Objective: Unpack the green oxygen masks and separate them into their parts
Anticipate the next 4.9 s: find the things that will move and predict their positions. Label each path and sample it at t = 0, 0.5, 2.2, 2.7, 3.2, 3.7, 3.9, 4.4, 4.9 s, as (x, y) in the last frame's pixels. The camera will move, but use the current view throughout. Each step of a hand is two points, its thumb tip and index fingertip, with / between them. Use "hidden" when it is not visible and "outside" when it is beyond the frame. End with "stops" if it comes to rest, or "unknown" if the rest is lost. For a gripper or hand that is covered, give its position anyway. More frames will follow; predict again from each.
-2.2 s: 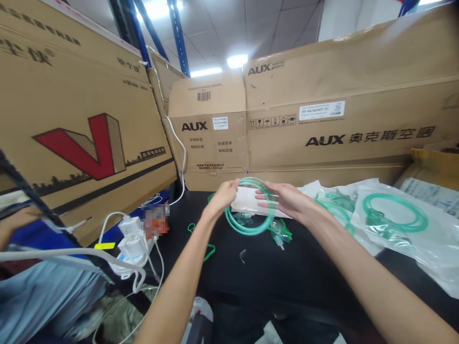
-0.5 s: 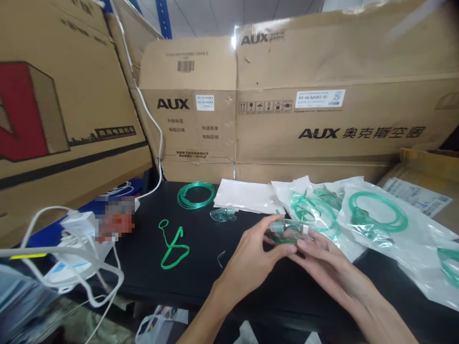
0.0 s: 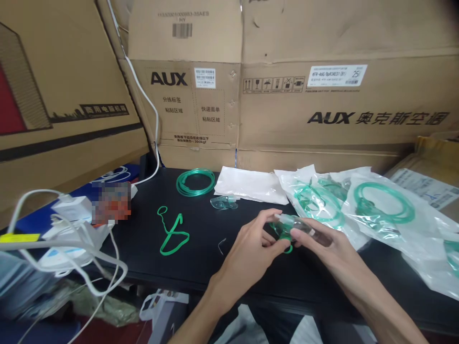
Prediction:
clear green oxygen mask: (288, 227) (303, 243) (317, 252) (318, 253) (281, 239) (276, 239) (287, 230) (283, 236) (285, 243)
green elastic strap: (285, 239) (276, 242) (292, 261) (191, 224) (170, 221) stops
metal nose clip: (312, 232) hidden hidden hidden hidden (274, 256) (280, 239) (275, 233) (277, 238)
left hand: (287, 244)/(283, 214) (291, 248)/(285, 240) (292, 253)/(291, 263) (187, 209)/(184, 221) (272, 231)/(271, 237) (276, 219)/(280, 232) (282, 225)/(286, 231) (277, 225)/(284, 233) (277, 233)/(275, 229)
right hand: (291, 229)/(286, 224) (288, 234)/(281, 231) (305, 233)/(302, 234) (305, 235)/(303, 232) (273, 241)/(270, 225) (281, 233)/(275, 216) (295, 219)/(293, 220) (281, 232)/(277, 220) (282, 236)/(277, 227)

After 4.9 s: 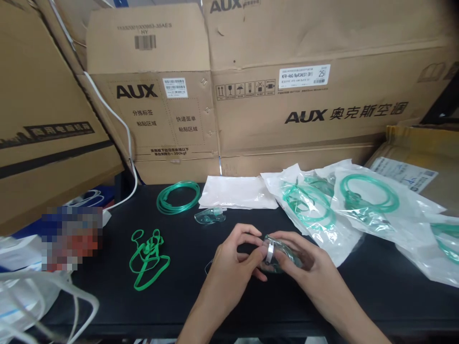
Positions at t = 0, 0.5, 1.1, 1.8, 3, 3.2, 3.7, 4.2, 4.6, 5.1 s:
clear green oxygen mask: (279, 255) (278, 254) (273, 257) (270, 251) (222, 207) (213, 213) (211, 219) stops
metal nose clip: (270, 251) (268, 244) (266, 255) (229, 272) (203, 268) stops
clear green oxygen mask: hidden hidden hidden hidden hidden hidden hidden (303, 199) (309, 196) (314, 194)
left hand: (268, 247)/(265, 241) (269, 247)/(274, 255) (272, 272)/(274, 250) (234, 282)/(236, 272) (203, 219)/(208, 207) (203, 218)/(211, 200) (200, 219)/(212, 208) unknown
right hand: (273, 249)/(268, 238) (271, 253)/(261, 241) (275, 242)/(273, 242) (269, 252)/(269, 237) (227, 210)/(231, 201) (219, 211)/(220, 203) (215, 222)/(211, 213) (186, 259)/(179, 229) (323, 219)/(306, 206) (346, 242)/(336, 236)

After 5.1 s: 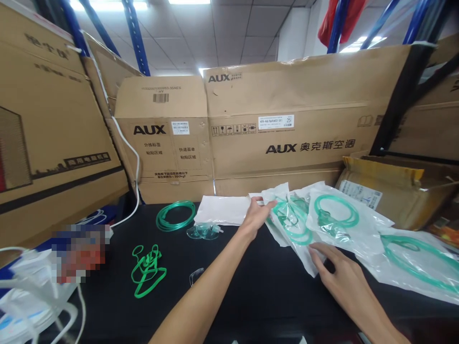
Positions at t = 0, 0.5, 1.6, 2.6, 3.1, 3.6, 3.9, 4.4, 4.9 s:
white and clear plastic pouch: (290, 224) (272, 205) (238, 199) (222, 206) (227, 210) (232, 210) (226, 211) stops
coiled green tubing: (292, 222) (271, 202) (241, 197) (287, 202) (286, 203) (278, 206) (270, 231) (261, 275) (261, 275)
clear green oxygen mask: (285, 212) (265, 192) (234, 190) (279, 199) (277, 200) (270, 203) (257, 221) (241, 262) (248, 254)
green elastic strap: hidden (263, 189) (236, 187) (280, 193) (279, 194) (271, 198) (265, 228) (260, 271) (257, 273)
left hand: (274, 201)/(270, 202) (259, 191)/(260, 194) (223, 196)/(229, 198) (195, 194)/(181, 185) (242, 215)/(237, 208) (227, 208)/(224, 204) (224, 207)/(220, 204) (242, 222)/(240, 217) (238, 237)/(238, 239)
right hand: (313, 252)/(309, 249) (310, 246)/(306, 244) (263, 213)/(270, 219) (305, 196)/(303, 204) (302, 194)/(301, 205) (295, 193)/(294, 204) (280, 206)/(281, 218) (276, 245)/(270, 238) (262, 251)/(259, 255)

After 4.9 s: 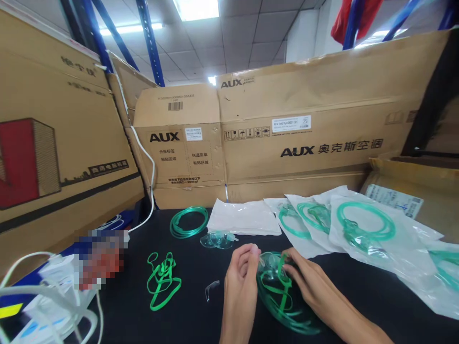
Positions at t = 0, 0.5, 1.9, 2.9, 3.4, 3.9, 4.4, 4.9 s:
coiled green tubing: (288, 298) (290, 292) (319, 285) (198, 195) (196, 207) (194, 218) stops
clear green oxygen mask: (270, 267) (259, 269) (261, 272) (267, 282) (267, 282) (267, 282) (267, 270) (277, 257)
green elastic strap: (280, 289) (276, 281) (294, 285) (297, 296) (297, 296) (297, 296) (284, 287) (283, 255)
left hand: (258, 247)/(257, 248) (277, 265)/(264, 260) (275, 256)/(258, 233) (190, 191)/(190, 193) unknown
right hand: (284, 263)/(281, 268) (282, 266)/(281, 275) (327, 255)/(312, 245) (324, 240)/(323, 232) (324, 241)/(322, 233) (302, 262)/(298, 265) (274, 262)/(271, 265) (274, 259)/(272, 250)

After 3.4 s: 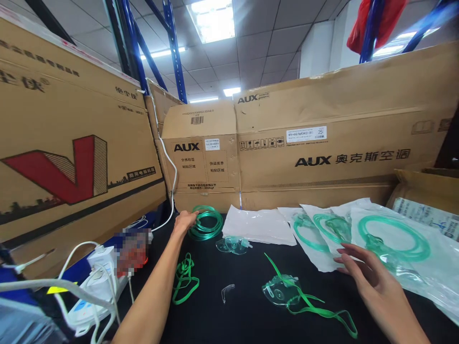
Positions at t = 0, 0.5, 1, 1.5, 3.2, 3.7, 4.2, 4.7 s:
coiled green tubing: (212, 212) (210, 222) stops
clear green oxygen mask: (281, 290) (281, 290) (282, 278) (292, 266) (355, 245) (301, 263) (292, 266) (282, 260)
green elastic strap: (314, 307) (314, 307) (299, 296) (298, 263) (279, 266) (185, 268) stops
right hand: (342, 254)/(340, 245) (318, 272)/(314, 276) (289, 270)/(286, 273) (289, 266)/(287, 258) (347, 234)/(353, 226) (296, 261)/(293, 245) (289, 276)/(282, 253) (287, 254)/(278, 246)

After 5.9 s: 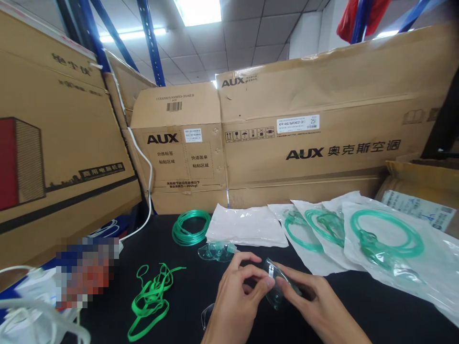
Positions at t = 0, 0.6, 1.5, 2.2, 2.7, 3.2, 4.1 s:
clear green oxygen mask: (279, 284) (280, 287) (274, 290) (278, 286) (276, 288) (275, 290) (227, 251)
metal nose clip: (271, 272) (273, 274) (262, 284) (263, 282) (220, 316) (210, 310) (208, 314)
left hand: (272, 276)/(274, 285) (273, 278)/(276, 286) (269, 303)/(270, 278) (270, 296)/(271, 274) (224, 327)/(223, 318) (211, 315)/(211, 307) (211, 248)/(218, 243)
right hand: (273, 277)/(262, 261) (275, 278)/(263, 267) (272, 295)/(266, 278) (272, 282)/(269, 279) (270, 285)/(268, 281) (269, 288)/(268, 280) (234, 255)/(232, 245)

